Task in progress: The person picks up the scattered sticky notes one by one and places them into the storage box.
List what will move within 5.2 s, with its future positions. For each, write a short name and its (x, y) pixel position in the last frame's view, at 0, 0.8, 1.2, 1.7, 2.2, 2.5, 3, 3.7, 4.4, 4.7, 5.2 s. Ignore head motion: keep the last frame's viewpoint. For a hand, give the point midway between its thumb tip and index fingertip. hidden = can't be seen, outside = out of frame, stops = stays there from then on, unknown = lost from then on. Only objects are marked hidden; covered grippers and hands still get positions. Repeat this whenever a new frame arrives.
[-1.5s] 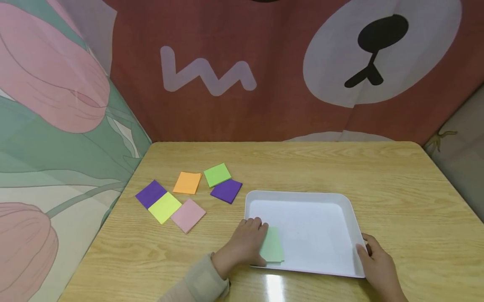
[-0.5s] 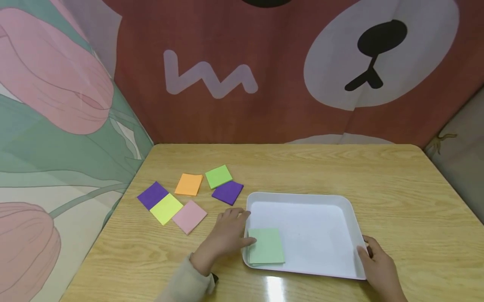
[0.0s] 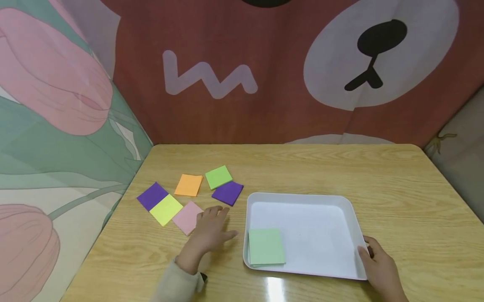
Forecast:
pink sticky note pad: (188, 217) (188, 217) (188, 217) (192, 215) (192, 214) (193, 215) (193, 217) (195, 220) (219, 219) (226, 219) (238, 222)
left hand: (235, 221) (211, 228) (202, 223) (200, 220) (203, 216) (202, 215) (201, 218) (202, 218) (227, 218) (235, 218) (247, 222)

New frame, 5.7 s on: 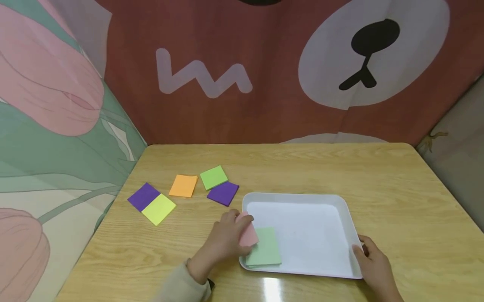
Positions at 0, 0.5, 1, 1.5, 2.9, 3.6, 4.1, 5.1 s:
pink sticky note pad: (244, 231) (253, 233) (260, 237) (262, 239) (265, 244) stops
left hand: (254, 234) (265, 240) (273, 244) (275, 246) (278, 249) (278, 253) (277, 250) (239, 222)

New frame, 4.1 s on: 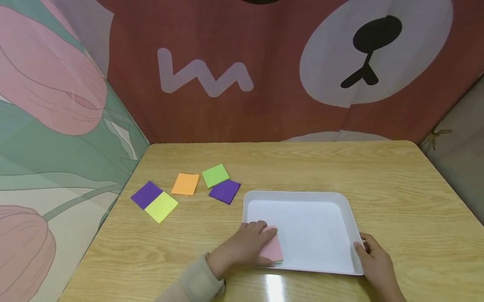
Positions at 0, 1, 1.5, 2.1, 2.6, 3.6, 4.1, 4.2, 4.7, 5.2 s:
yellow sticky note pad: (161, 207) (161, 207) (161, 207) (161, 207) (161, 207) (163, 206) (165, 210) (165, 211) (168, 216) (179, 217)
left hand: (278, 248) (240, 220) (210, 213) (188, 212) (179, 211) (171, 203) (173, 204) (173, 205) (174, 211) (185, 211)

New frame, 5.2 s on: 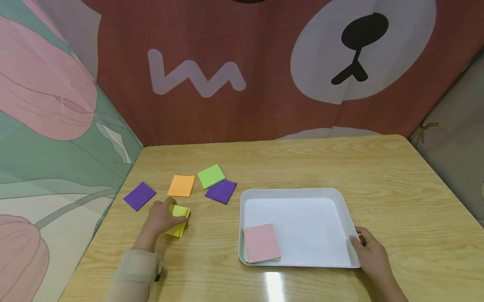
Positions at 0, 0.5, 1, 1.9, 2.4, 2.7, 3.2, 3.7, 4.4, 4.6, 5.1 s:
yellow sticky note pad: (176, 220) (193, 219) (211, 221) (232, 225) (245, 227) (251, 229) (257, 232) (261, 231) (265, 234) (265, 235) (266, 239)
left hand: (182, 213) (199, 213) (216, 215) (240, 220) (253, 222) (259, 226) (267, 231) (272, 235) (278, 240) (279, 241) (280, 244)

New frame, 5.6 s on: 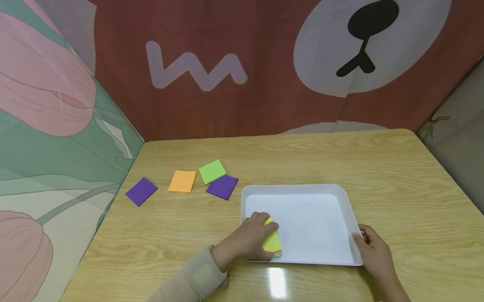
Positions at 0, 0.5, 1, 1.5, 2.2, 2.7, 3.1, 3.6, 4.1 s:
left hand: (278, 243) (279, 243) (266, 226) (221, 203) (171, 191) (155, 192) stops

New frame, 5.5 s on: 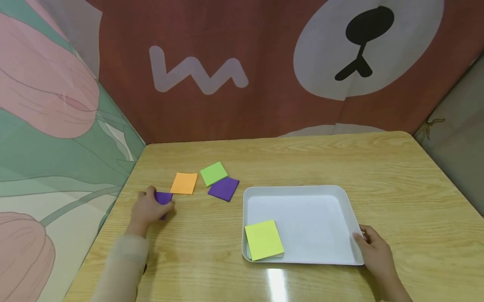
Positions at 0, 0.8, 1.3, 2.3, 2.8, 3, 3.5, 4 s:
purple sticky note pad: (160, 203) (179, 200) (198, 201) (227, 199) (240, 197) (245, 196) (255, 199) (260, 202)
left hand: (165, 197) (183, 194) (203, 196) (232, 195) (245, 194) (252, 195) (263, 197) (268, 201)

